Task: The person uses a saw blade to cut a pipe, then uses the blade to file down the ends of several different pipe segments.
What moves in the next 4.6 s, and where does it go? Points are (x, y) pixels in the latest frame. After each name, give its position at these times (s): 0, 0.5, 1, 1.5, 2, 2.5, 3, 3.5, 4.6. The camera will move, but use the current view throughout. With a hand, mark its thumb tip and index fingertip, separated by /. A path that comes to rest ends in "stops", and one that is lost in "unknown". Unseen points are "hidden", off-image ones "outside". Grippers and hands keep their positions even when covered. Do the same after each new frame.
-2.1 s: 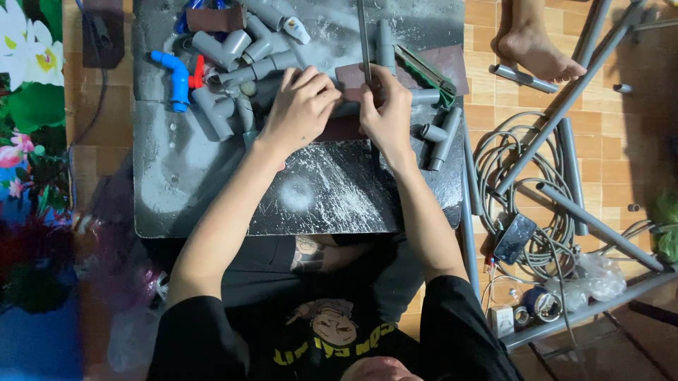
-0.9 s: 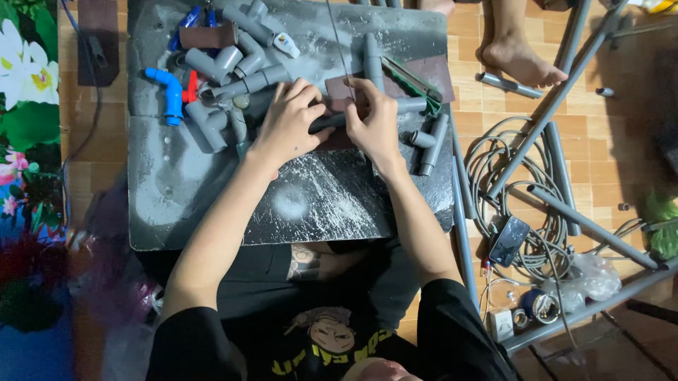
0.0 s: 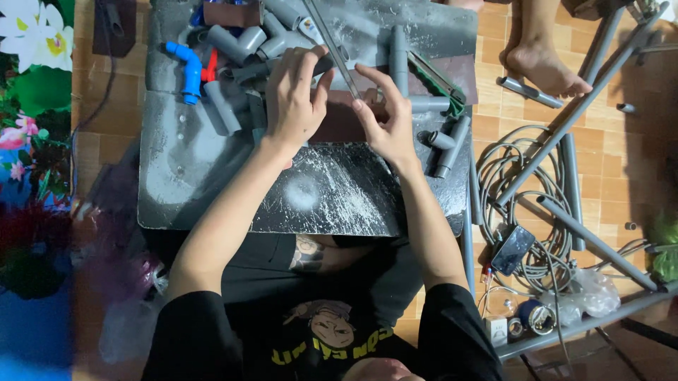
thin metal hacksaw blade: (353, 90) (360, 89) (359, 93) (359, 94) (360, 94) (371, 88) (381, 86) (361, 91) (373, 84)
left hand: (330, 71)/(322, 50) (336, 76)/(326, 52) (340, 83)/(335, 60) (339, 84)/(334, 60) (340, 85)/(335, 62) (340, 83)/(334, 61) (340, 84)/(333, 63) (339, 84)/(334, 62) (337, 77)/(331, 57)
right hand: (355, 101)/(359, 71) (364, 102)/(358, 65) (360, 105)/(358, 59) (361, 107)/(356, 63) (361, 107)/(357, 64) (371, 97)/(369, 56) (379, 93)/(381, 51) (361, 100)/(359, 65) (372, 92)/(371, 55)

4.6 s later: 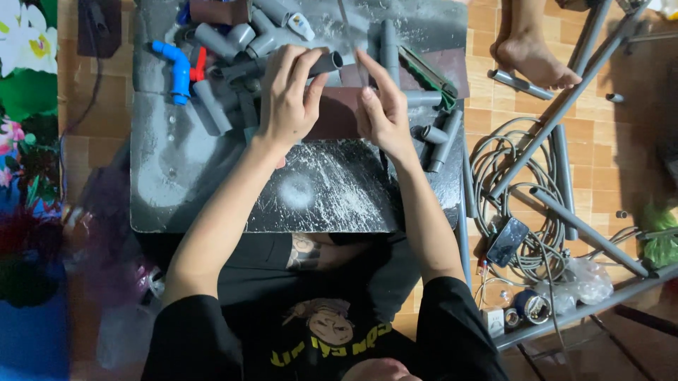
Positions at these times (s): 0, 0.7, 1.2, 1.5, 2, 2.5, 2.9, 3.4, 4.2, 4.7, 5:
thin metal hacksaw blade: (363, 83) (356, 85) (355, 89) (355, 85) (351, 91) (354, 91) (352, 90) (350, 91) (344, 92) (349, 88) (353, 88)
left hand: (327, 76)/(320, 56) (332, 82)/(329, 60) (332, 82)/(332, 55) (335, 82)/(334, 55) (326, 79)/(327, 55) (326, 78)/(325, 54) stops
right hand: (362, 90)/(360, 53) (358, 95)/(350, 60) (356, 96)/(348, 61) (357, 94)/(349, 60) (352, 99)/(347, 61) (354, 98)/(348, 61) (352, 100)/(349, 59) (350, 99)/(346, 61) (346, 99)/(346, 60) (349, 98)/(347, 63) (355, 97)/(346, 65)

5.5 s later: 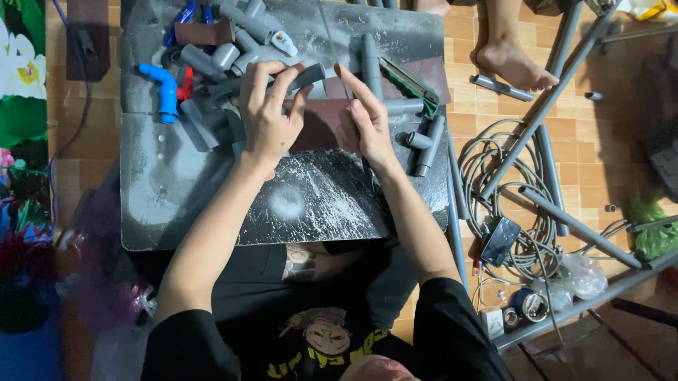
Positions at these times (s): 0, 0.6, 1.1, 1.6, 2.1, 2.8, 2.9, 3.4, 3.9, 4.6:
thin metal hacksaw blade: (350, 96) (356, 95) (336, 99) (334, 100) (349, 91) (348, 92) (351, 89) (338, 100) (344, 99) (337, 103)
right hand: (354, 102)/(341, 69) (355, 101)/(351, 65) (334, 104)/(339, 77) (329, 106)/(334, 73) (343, 97)/(347, 66) (344, 98)/(347, 66) (346, 96)/(350, 64) (335, 106)/(337, 70) (339, 104)/(343, 66) (336, 109)/(337, 71)

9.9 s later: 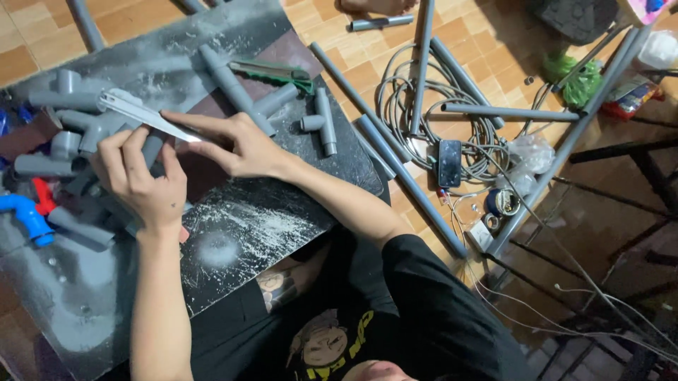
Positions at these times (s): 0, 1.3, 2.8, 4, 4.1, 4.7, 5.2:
thin metal hacksaw blade: (191, 139) (196, 138) (202, 143) (197, 133) (204, 121) (199, 142) (200, 142)
short grey PVC pipe segment: (150, 149) (150, 142) (149, 153) (144, 143) stops
left hand: (163, 147)/(148, 133) (163, 146)/(146, 138) (161, 150)/(146, 136) (155, 142)/(132, 130) (152, 141)/(129, 129) (146, 146)/(127, 127) (155, 148)/(127, 131)
right hand: (193, 143)/(166, 110) (192, 148)/(169, 104) (192, 150)/(170, 112) (195, 137)/(176, 109) (196, 127)/(176, 100) (194, 149)/(171, 112) (196, 150)/(174, 105)

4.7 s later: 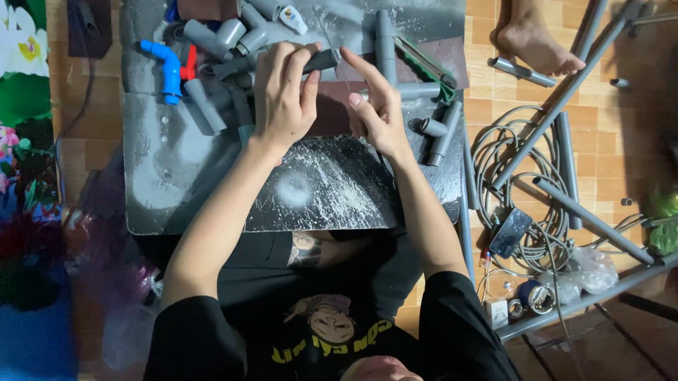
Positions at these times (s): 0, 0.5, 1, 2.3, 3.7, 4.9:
thin metal hacksaw blade: (355, 91) (354, 92) (345, 95) (351, 87) (357, 71) (395, 77)
short grey PVC pipe segment: (312, 62) (315, 65) (312, 68) (311, 65) (336, 101) (323, 88)
left hand: (317, 70)/(315, 46) (320, 76)/(316, 50) (318, 78)/(316, 53) (314, 76)/(316, 56) (334, 100)/(332, 77) (341, 91)/(323, 83)
right hand: (349, 96)/(348, 53) (347, 96)/(355, 48) (340, 99)/(349, 54) (348, 94)/(357, 46) (358, 73)/(356, 53) (380, 61)/(372, 69)

